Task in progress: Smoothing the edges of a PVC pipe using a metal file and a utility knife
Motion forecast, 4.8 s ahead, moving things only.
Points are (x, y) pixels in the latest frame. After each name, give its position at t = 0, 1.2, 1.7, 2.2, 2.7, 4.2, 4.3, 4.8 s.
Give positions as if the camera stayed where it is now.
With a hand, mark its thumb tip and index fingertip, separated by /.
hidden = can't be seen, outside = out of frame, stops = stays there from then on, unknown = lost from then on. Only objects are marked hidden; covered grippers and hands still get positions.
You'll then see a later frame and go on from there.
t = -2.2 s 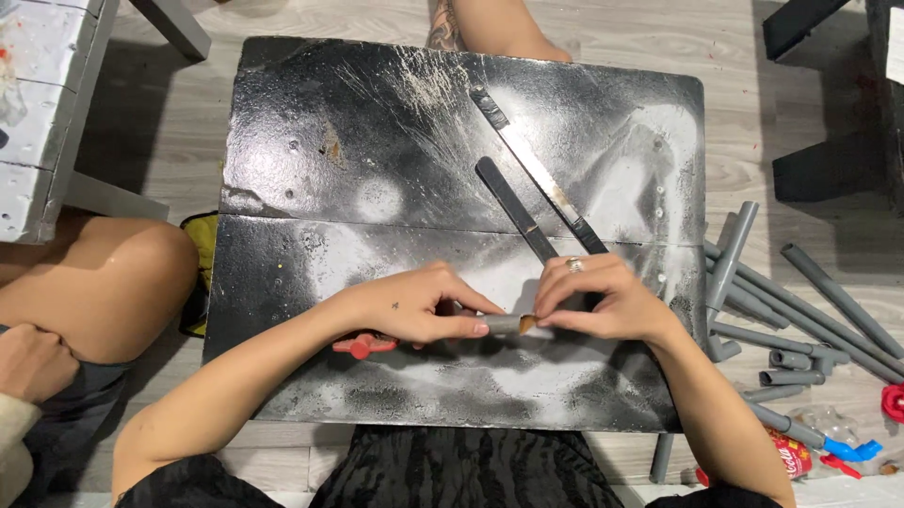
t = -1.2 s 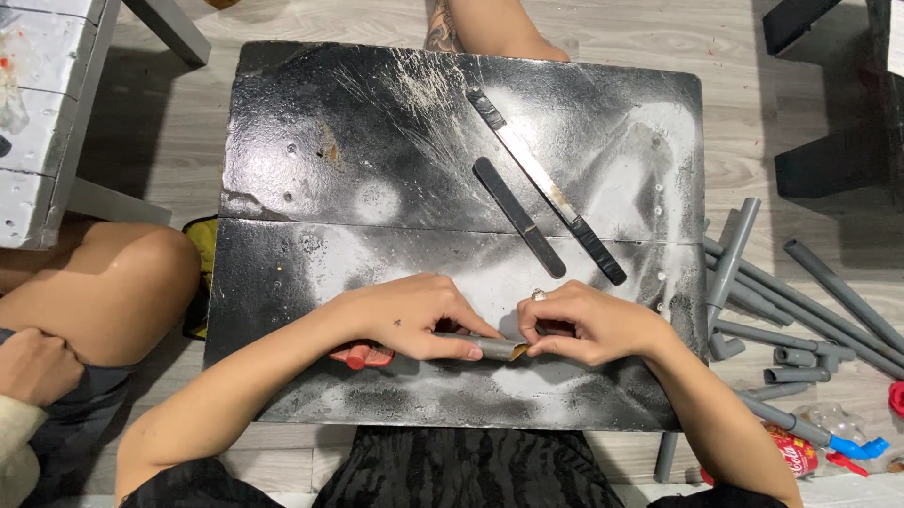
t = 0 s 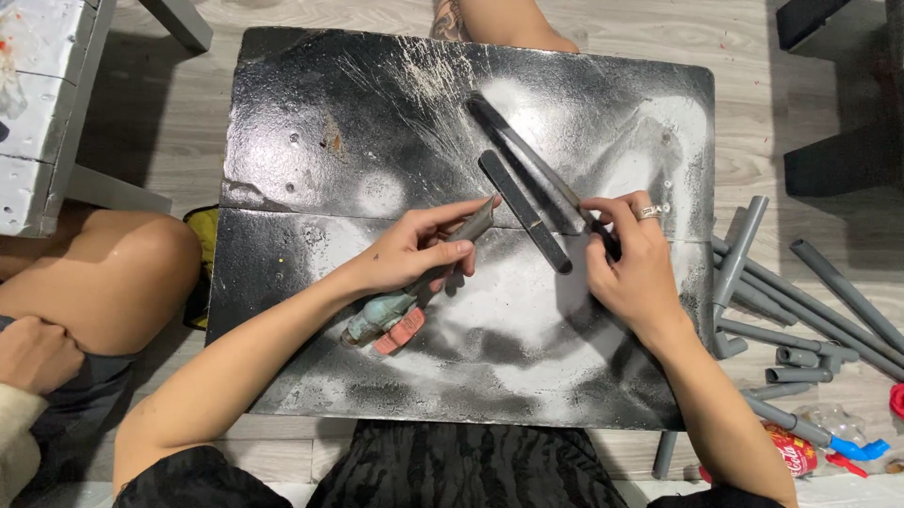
long metal blade with black taped ends: (547, 174) (494, 205) (491, 201) (490, 202) (475, 193) (504, 217) (468, 192) (463, 190)
right hand: (595, 235)/(583, 208) (554, 261)/(528, 235) (554, 257)/(529, 231) (557, 262)/(533, 235) (540, 248)/(515, 223) (571, 271)/(542, 246) (537, 244)/(506, 220) (529, 238)/(500, 215)

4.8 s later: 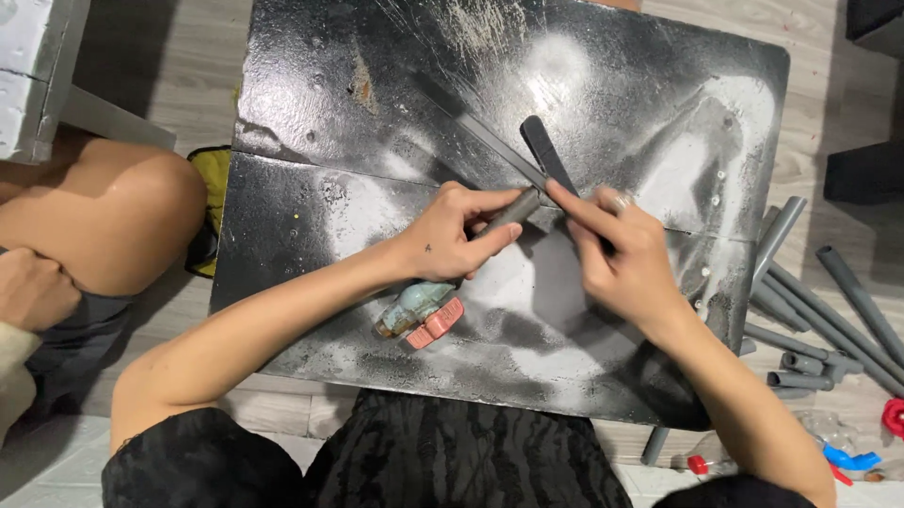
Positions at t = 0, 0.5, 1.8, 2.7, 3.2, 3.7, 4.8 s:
gray PVC pipe with red-handled valve: (460, 262) (462, 262) (463, 263) (468, 266) (473, 277) (471, 282) (483, 289)
long metal blade with black taped ends: (514, 159) (505, 151) (503, 150) (610, 134) (632, 151) stops
left hand: (513, 226)/(538, 192) (512, 225)/(536, 196) (512, 224)/(538, 192) (516, 239)/(542, 201) (526, 277)/(557, 231) (524, 283)/(557, 241) (518, 282)/(571, 260)
right hand: (574, 219)/(549, 191) (570, 213)/(545, 188) (568, 210)/(541, 185) (646, 207)/(632, 171) (574, 238)/(569, 226) (573, 246)/(571, 239) (597, 263)/(601, 267)

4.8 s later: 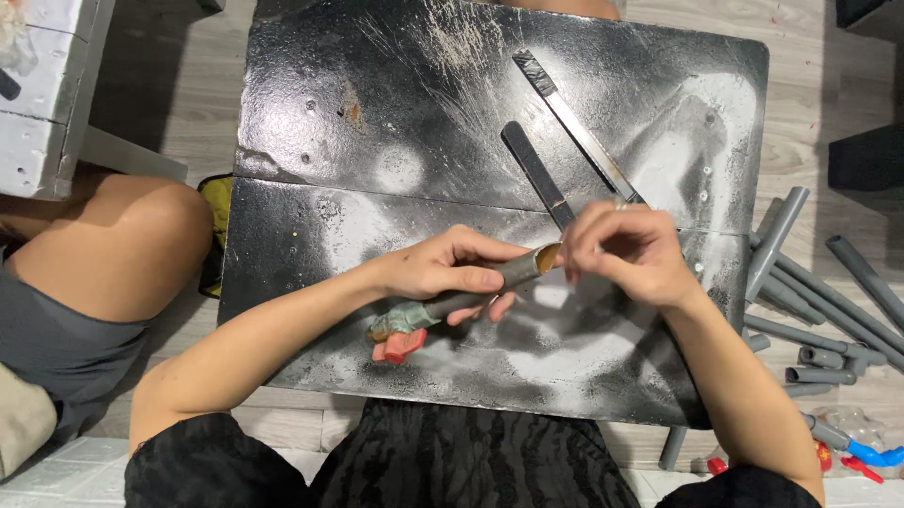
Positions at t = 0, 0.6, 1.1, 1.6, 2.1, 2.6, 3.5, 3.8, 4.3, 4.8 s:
gray PVC pipe with red-handled valve: (466, 294) (465, 294) (460, 299) (460, 297) (457, 290) (458, 284) (449, 298) (493, 279) (683, 39) (736, 39)
left hand: (499, 284)/(549, 261) (501, 288)/(548, 263) (503, 300)/(549, 279) (505, 292)/(550, 273) (502, 278)/(546, 254) (501, 251)/(552, 225) (500, 286)/(549, 256) (478, 203)/(535, 232) (467, 182)/(539, 233) (479, 193)/(539, 243)
right hand: (574, 262)/(580, 267) (573, 258)/(565, 250) (557, 271)/(562, 260) (557, 265)/(563, 263) (575, 203)/(584, 213) (559, 248)/(545, 243) (531, 285)/(519, 281) (582, 256)/(557, 251) (718, 155)/(695, 132) (764, 174)/(745, 155)

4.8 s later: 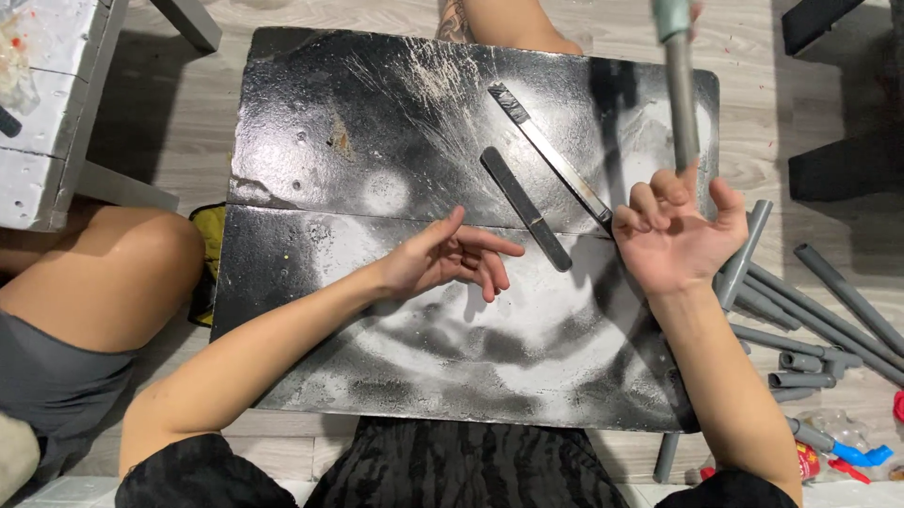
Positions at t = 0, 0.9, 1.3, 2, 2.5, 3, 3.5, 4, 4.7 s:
gray PVC pipe with red-handled valve: (679, 71) (517, 248) (523, 237) (550, 279) (497, 170) (476, 150) (485, 163) (513, 182) (496, 181)
flat black file with rounded ends: (525, 209) (525, 209) (525, 209) (525, 209) (525, 209) (525, 209) (564, 180) (649, 138) (619, 143)
left hand: (460, 211)/(519, 256) (454, 233)/(524, 238) (462, 260)/(522, 227) (489, 319)/(537, 245) (476, 258)/(485, 176) (468, 231)/(458, 155) (465, 221)/(471, 181) (463, 240)/(476, 233) (480, 257)/(479, 239)
right hand: (716, 186)/(697, 170) (609, 214)/(602, 231) (578, 218)/(609, 187) (545, 240)/(564, 265) (573, 233)/(572, 209) (558, 220)/(570, 195) (595, 203)/(606, 200) (655, 193)/(670, 188) (631, 192)/(629, 157)

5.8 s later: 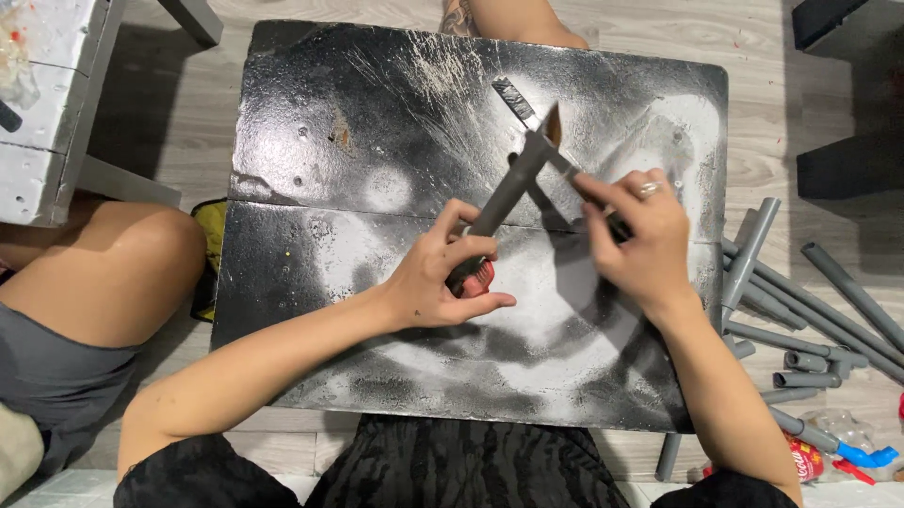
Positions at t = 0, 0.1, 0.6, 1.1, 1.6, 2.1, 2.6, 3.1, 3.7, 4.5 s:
gray PVC pipe with red-handled valve: (504, 198) (517, 209) (492, 189) (532, 218) (564, 207) (563, 196) (561, 195) (481, 215) (467, 213) (439, 248)
long metal blade with black taped ends: (575, 172) (575, 172) (575, 172) (575, 172) (575, 172) (575, 172) (575, 172) (575, 172) (575, 172) (589, 155)
flat black file with rounded ends: (576, 179) (553, 202) (558, 190) stops
left hand: (509, 300)/(495, 257) (515, 306)/(504, 260) (505, 269)/(463, 186) (461, 209)/(472, 179) (462, 212)/(468, 191) (459, 209)/(463, 193) (458, 207)/(462, 192) (467, 209)/(469, 185) (460, 208)/(486, 202) (453, 253)/(466, 213)
right hand: (585, 201)/(578, 181) (569, 215)/(562, 197) (502, 290)/(507, 224) (609, 203)/(589, 187) (654, 178)/(664, 173) (659, 179)/(692, 163) (656, 180)/(686, 174) (532, 269)/(570, 242) (617, 205)/(626, 186) (620, 214)/(626, 197)

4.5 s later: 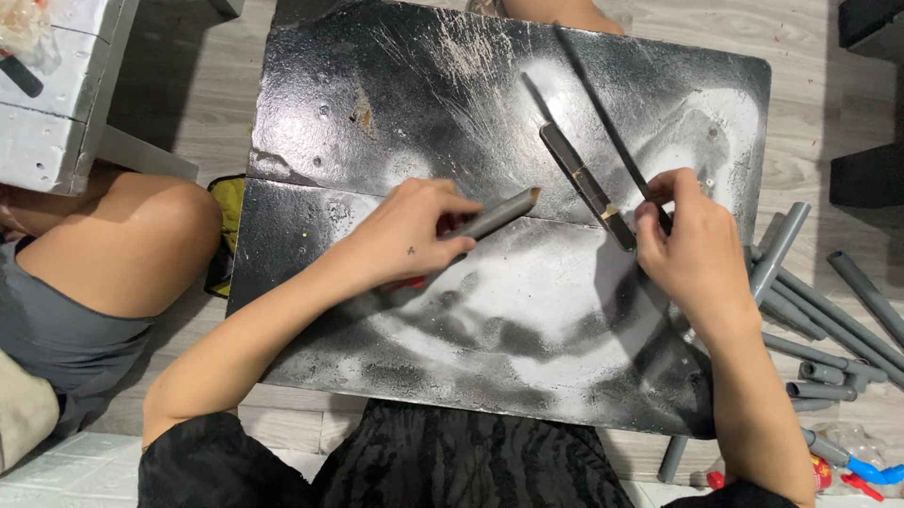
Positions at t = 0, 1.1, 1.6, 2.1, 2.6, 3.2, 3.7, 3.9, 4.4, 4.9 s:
long metal blade with black taped ends: (621, 148) (529, 226) (530, 227) (506, 203) (518, 216) (519, 196) (526, 206) (527, 207) (520, 196) (507, 184)
left hand: (474, 243)/(488, 202) (456, 239)/(480, 201) (460, 240)/(482, 202) stops
right hand: (649, 211)/(657, 194) (584, 299)/(556, 256) (585, 298)/(555, 258) (565, 271)/(533, 233) (575, 282)/(545, 247) (576, 272)/(547, 231) (593, 285)/(564, 246) (589, 281)/(559, 241) (582, 269)/(553, 232) (573, 246)/(546, 213)

